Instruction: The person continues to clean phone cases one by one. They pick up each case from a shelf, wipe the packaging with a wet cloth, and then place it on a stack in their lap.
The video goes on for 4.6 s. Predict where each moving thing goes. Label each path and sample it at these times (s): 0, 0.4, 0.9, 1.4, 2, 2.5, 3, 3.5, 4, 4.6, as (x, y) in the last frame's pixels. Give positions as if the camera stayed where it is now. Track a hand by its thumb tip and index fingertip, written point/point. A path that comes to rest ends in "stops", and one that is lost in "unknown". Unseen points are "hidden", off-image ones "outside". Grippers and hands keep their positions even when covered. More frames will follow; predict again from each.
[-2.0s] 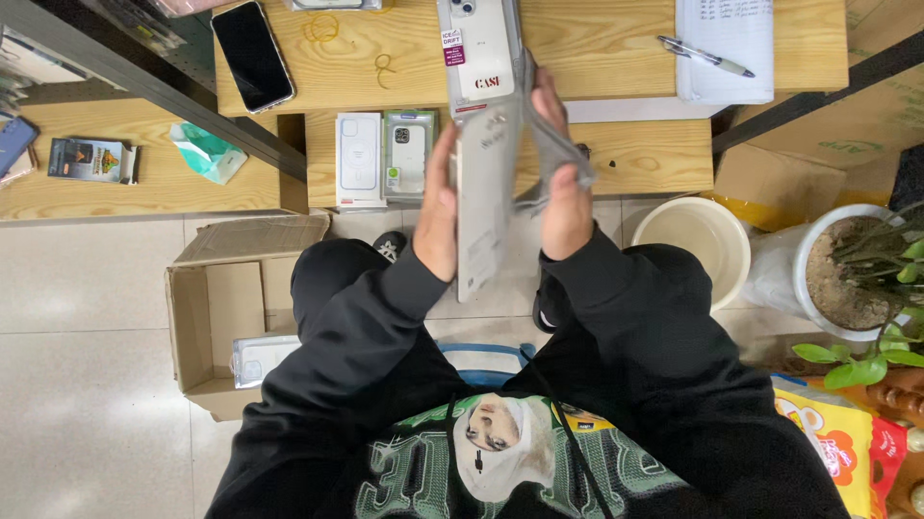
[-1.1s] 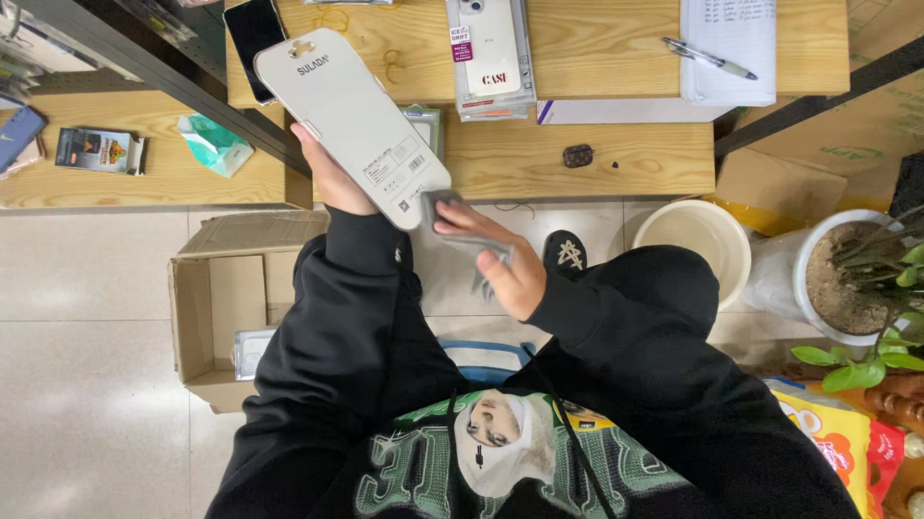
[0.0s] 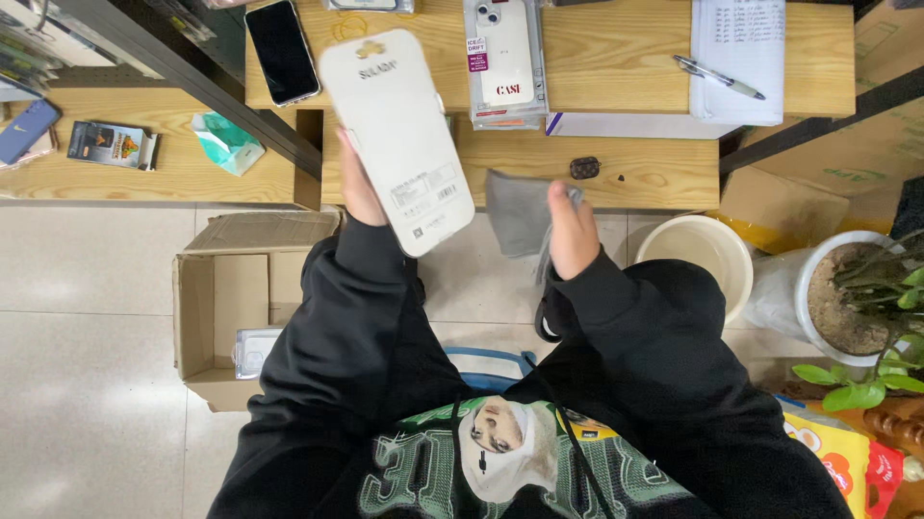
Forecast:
white SULADA phone case package: (397, 141) (517, 210) (505, 152) (474, 129) (504, 36) (501, 34) (504, 25) stops
gray cleaning cloth: (523, 213) (559, 194) (537, 215) (504, 254) (533, 169) (570, 180) (624, 121) (607, 144) (604, 128) (694, 105)
green-trimmed clear phone case box: (443, 145) (443, 145) (443, 145) (443, 145) (443, 145) (443, 145) (443, 145) (419, 138) (429, 137) (570, 190)
left hand: (342, 134)/(399, 97) (497, 226)/(489, 148) (522, 201)/(443, 122) (491, 123)/(426, 98) (505, 135)/(485, 59) (511, 131)/(490, 47) (403, 112)/(400, 121) (459, 202)/(420, 178) (464, 204)/(418, 174) (547, 264)/(518, 200)
right hand: (559, 190)/(568, 220) (597, 212)/(567, 140) (561, 175)/(580, 189) (489, 204)/(493, 209) (522, 128)/(528, 134) (573, 137)/(563, 152) (705, 91)/(703, 106) (675, 110)/(649, 120) (672, 90)/(650, 102) (762, 87)/(746, 110)

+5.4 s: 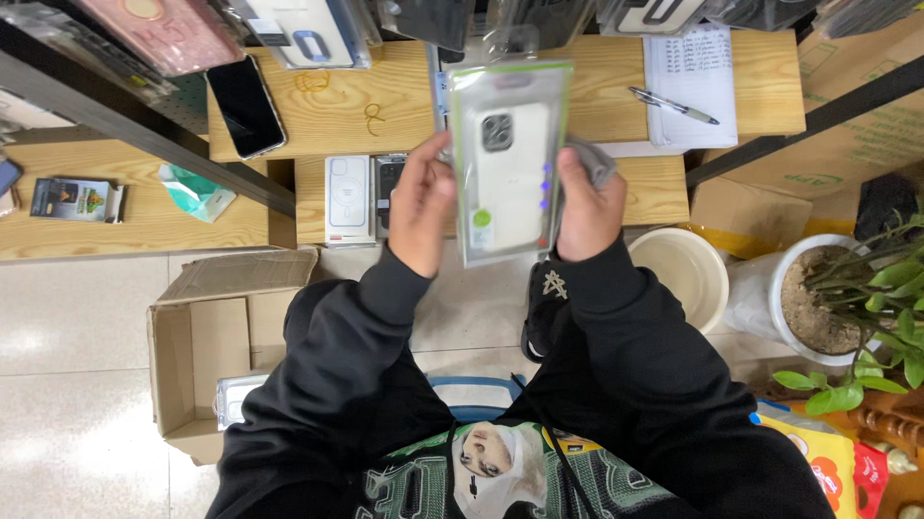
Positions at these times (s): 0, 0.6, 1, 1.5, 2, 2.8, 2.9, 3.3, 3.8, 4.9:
gray cleaning cloth: (589, 161) (533, 183) (547, 164) (550, 164) (482, 182) (447, 270) (445, 284) (549, 183) (477, 200) (500, 229)
green-trimmed clear phone case box: (508, 161) (454, 198) (425, 229) (446, 226) (457, 244) (406, 206) (393, 202) (433, 217) (466, 278) (403, 203)
left hand: (458, 189)/(441, 141) (399, 175)/(459, 154) (388, 183)/(468, 156) (394, 187)/(488, 174) (422, 207)/(481, 188) (354, 182)/(422, 143) (334, 173)/(405, 127) (400, 191)/(447, 161) (451, 224)/(480, 201) (391, 215)/(385, 116)
right hand: (555, 157)/(553, 154) (513, 178)/(512, 160) (580, 152)/(585, 170) (589, 136)/(594, 149) (452, 259)/(457, 171) (431, 355)/(395, 300) (440, 364)/(399, 317) (587, 201)/(564, 161) (460, 275)/(452, 206) (537, 237)/(508, 231)

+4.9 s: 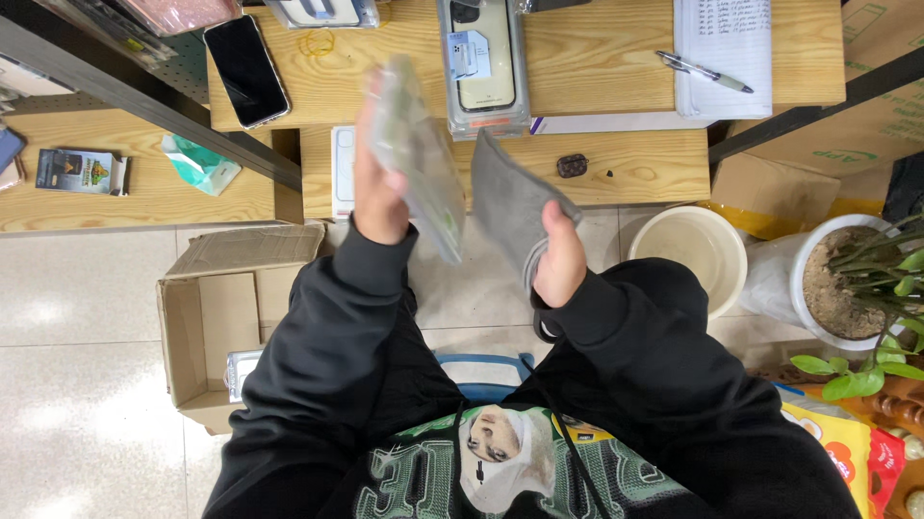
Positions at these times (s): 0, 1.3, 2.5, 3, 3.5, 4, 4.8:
gray cleaning cloth: (513, 205) (514, 197) (532, 232) (537, 194) (510, 258) (509, 240) (574, 189)
green-trimmed clear phone case box: (419, 161) (427, 160) (422, 158) (474, 201) (396, 141) (363, 140) (504, 207)
left hand: (400, 187)/(394, 80) (376, 194)/(375, 86) (363, 132)/(416, 122) (411, 155)/(442, 136) (332, 132)/(366, 107) (293, 151)/(371, 90) (519, 266)/(512, 165)
right hand: (552, 213)/(521, 207) (521, 178)/(516, 145) (594, 219)/(538, 195) (561, 234)/(517, 166) (548, 270)/(487, 225) (564, 214)/(519, 202) (644, 200)/(550, 142)

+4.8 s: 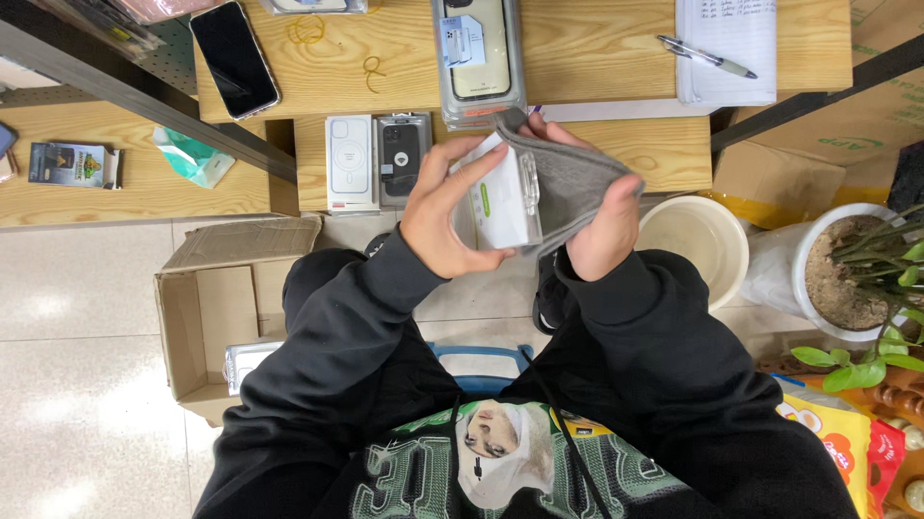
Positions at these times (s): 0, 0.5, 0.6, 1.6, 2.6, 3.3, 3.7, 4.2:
gray cleaning cloth: (569, 180) (564, 186) (563, 188) (544, 196) (526, 189) (539, 151) (517, 161) (519, 156)
green-trimmed clear phone case box: (498, 199) (496, 201) (495, 197) (461, 164) (438, 161) (464, 175) (441, 170) (444, 174)
left hand: (513, 259)/(505, 156) (511, 257)/(506, 163) (511, 250)/(505, 158) (484, 202)/(472, 137) (497, 183)/(452, 126) (487, 220)/(493, 143) (493, 214)/(462, 129) (491, 218)/(461, 133)
right hand: (641, 192)/(545, 132) (624, 196)/(538, 140) (624, 195)/(536, 138) (572, 205)/(529, 141) (522, 195)/(511, 148) (564, 193)/(538, 129) (514, 218)/(496, 155) (519, 204)/(498, 155)

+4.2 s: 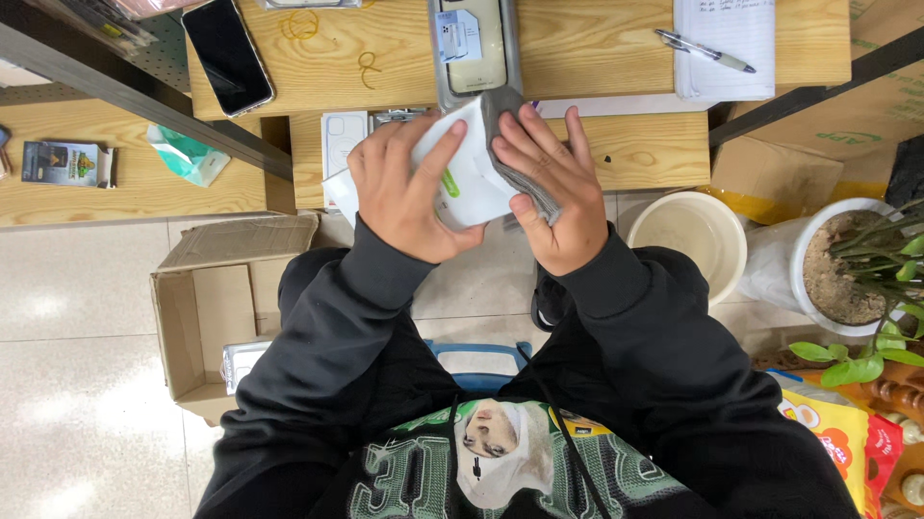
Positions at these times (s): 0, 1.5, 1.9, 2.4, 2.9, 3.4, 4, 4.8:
gray cleaning cloth: (517, 151) (519, 202) (562, 167) (532, 189) (501, 256) (565, 177) (469, 208) (558, 169)
green-trimmed clear phone case box: (440, 170) (434, 136) (443, 176) (444, 177) (365, 130) (435, 162) (448, 164) (446, 182)
left hand: (489, 215)/(458, 129) (474, 187)/(389, 97) (443, 189)/(443, 115) (379, 152)/(427, 128) (287, 132)/(323, 90) (455, 181)/(416, 92) (426, 176)/(413, 105) (461, 165)/(404, 117)
right hand: (517, 201)/(495, 151) (535, 208)/(503, 169) (622, 141)/(568, 123) (539, 221)/(504, 163) (516, 266)/(473, 225) (599, 188)/(564, 143) (464, 277)/(446, 216) (595, 177)/(591, 163)

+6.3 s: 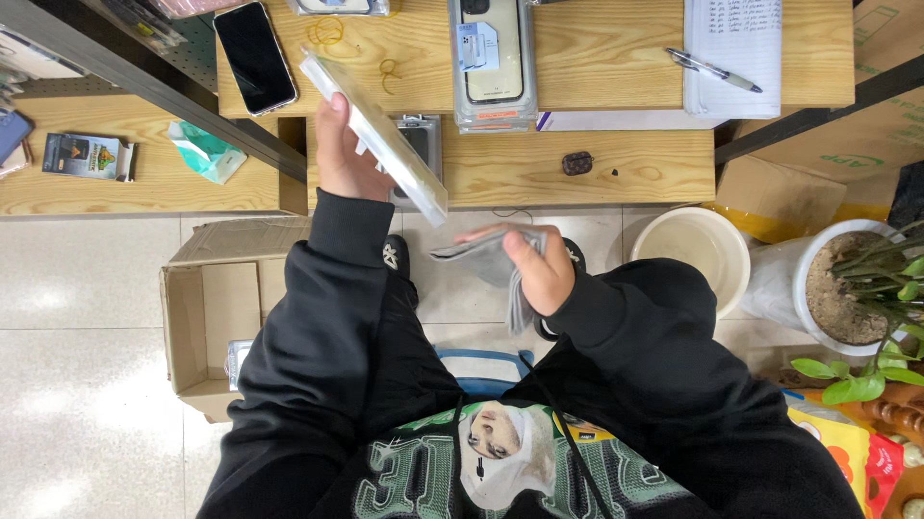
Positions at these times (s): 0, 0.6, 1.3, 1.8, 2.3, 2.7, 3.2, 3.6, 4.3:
gray cleaning cloth: (498, 262) (511, 236) (536, 153) (495, 184) (444, 258) (535, 188) (503, 185) (466, 234) (506, 181)
green-trimmed clear phone case box: (375, 137) (419, 139) (484, 206) (479, 248) (383, 153) (425, 163) (464, 219) (384, 157) (487, 263)
left hand: (340, 106)/(356, 93) (341, 153)/(333, 89) (424, 171)/(476, 137) (447, 186)/(482, 154) (297, 132)/(338, 64) (365, 167)/(380, 86) (409, 184)/(446, 117) (297, 142)/(333, 74) (460, 190)/(491, 155)
right hand: (505, 241)/(464, 244) (555, 187)/(500, 203) (538, 216)/(512, 144) (462, 268)/(457, 188) (446, 325)/(412, 283) (581, 187)/(531, 167) (485, 245)/(484, 167) (469, 271)/(447, 221) (482, 265)/(475, 179)

